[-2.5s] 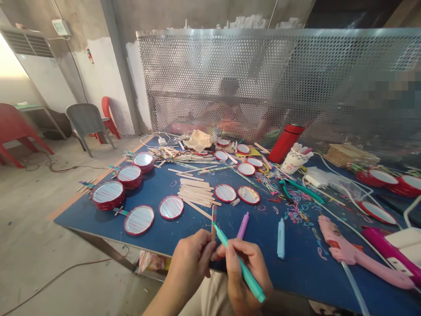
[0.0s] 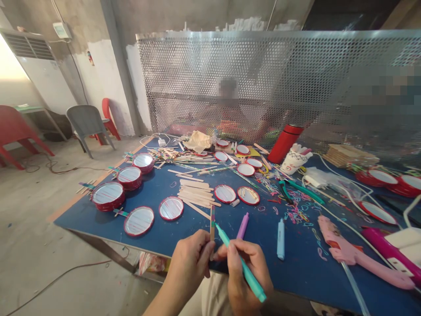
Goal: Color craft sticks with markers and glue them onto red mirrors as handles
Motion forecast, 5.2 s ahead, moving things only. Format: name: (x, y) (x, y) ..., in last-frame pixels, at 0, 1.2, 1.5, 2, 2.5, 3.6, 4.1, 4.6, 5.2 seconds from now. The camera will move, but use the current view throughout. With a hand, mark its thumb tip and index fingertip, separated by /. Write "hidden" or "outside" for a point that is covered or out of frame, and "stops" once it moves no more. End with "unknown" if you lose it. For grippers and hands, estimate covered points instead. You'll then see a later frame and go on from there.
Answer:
teal green marker: (241, 263) (239, 266) (239, 266) (242, 266) (239, 267) (241, 268) (238, 267) (239, 270) (250, 253)
left hand: (211, 241)/(210, 255) (210, 240)/(211, 254) (212, 240)/(212, 254) (212, 242)/(210, 256) (211, 240)/(211, 253) (211, 241)/(212, 254) (212, 241)/(214, 254) (211, 241)/(214, 253) (217, 236)/(208, 245)
right hand: (230, 245)/(227, 247) (231, 246)/(226, 249) (229, 247)/(226, 247) (231, 247)/(228, 248) (230, 247)/(225, 252) (232, 248)/(227, 251) (229, 248)/(224, 251) (230, 248)/(225, 252) (240, 241)/(238, 239)

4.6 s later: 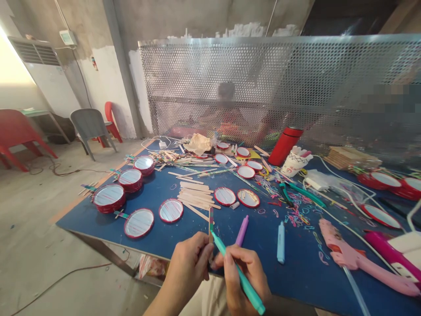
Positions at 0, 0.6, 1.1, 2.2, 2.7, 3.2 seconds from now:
colored wooden craft stick: (211, 229) (208, 227) (202, 225) (208, 219) (207, 224) (211, 226)
teal green marker: (238, 273) (249, 257) (252, 236) (248, 232) stops
pink hot glue gun: (354, 257) (354, 257) (354, 257) (335, 239) (329, 253) (319, 279)
left hand: (210, 243)/(213, 256) (216, 238)/(207, 247) (214, 240)/(206, 240) (222, 242)/(209, 246) (215, 238)/(209, 242) (214, 245)/(210, 250)
right hand: (229, 251)/(223, 255) (239, 244)/(237, 242) (267, 236)/(250, 225) (354, 251)/(347, 237) unknown

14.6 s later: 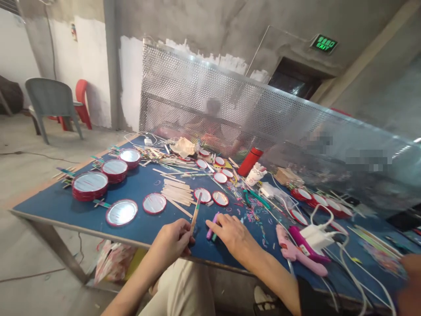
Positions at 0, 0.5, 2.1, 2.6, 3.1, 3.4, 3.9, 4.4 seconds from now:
colored wooden craft stick: (195, 215) (196, 217) hidden (207, 228) stops
purple marker: (212, 226) (240, 231) (239, 224) stops
teal green marker: (215, 235) (245, 238) (243, 225) stops
light blue marker: (249, 241) (256, 249) (248, 229) stops
small round red-rimmed mirror: (203, 196) (203, 196) (203, 196) (203, 196) (202, 193) (211, 187) (217, 237) (213, 237)
left hand: (193, 234)/(191, 237) (191, 236)/(190, 237) (191, 234)/(191, 239) (190, 239)/(189, 253) (208, 264)/(206, 256) (207, 279)/(208, 257) (198, 271)/(207, 238) (200, 266)/(207, 240)
right hand: (221, 227)/(208, 223) (254, 230)/(239, 232) unknown

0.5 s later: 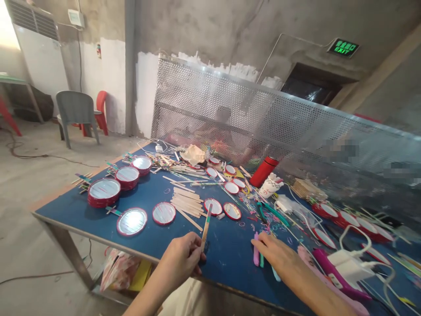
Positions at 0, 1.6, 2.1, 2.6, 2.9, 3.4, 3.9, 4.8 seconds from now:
colored wooden craft stick: (206, 228) hidden (218, 241) stops
teal green marker: (262, 259) (259, 243) stops
light blue marker: (276, 273) (265, 249) stops
small round red-rimmed mirror: (214, 207) (214, 207) (214, 207) (213, 203) (223, 198) (230, 255) (226, 254) (225, 256)
left hand: (202, 251)/(201, 252) (202, 249)/(202, 254) (201, 255)/(200, 271) (220, 286)/(218, 277) (220, 304)/(220, 277) (209, 292)/(220, 255) (211, 286)/(219, 258) (211, 289)/(217, 260)

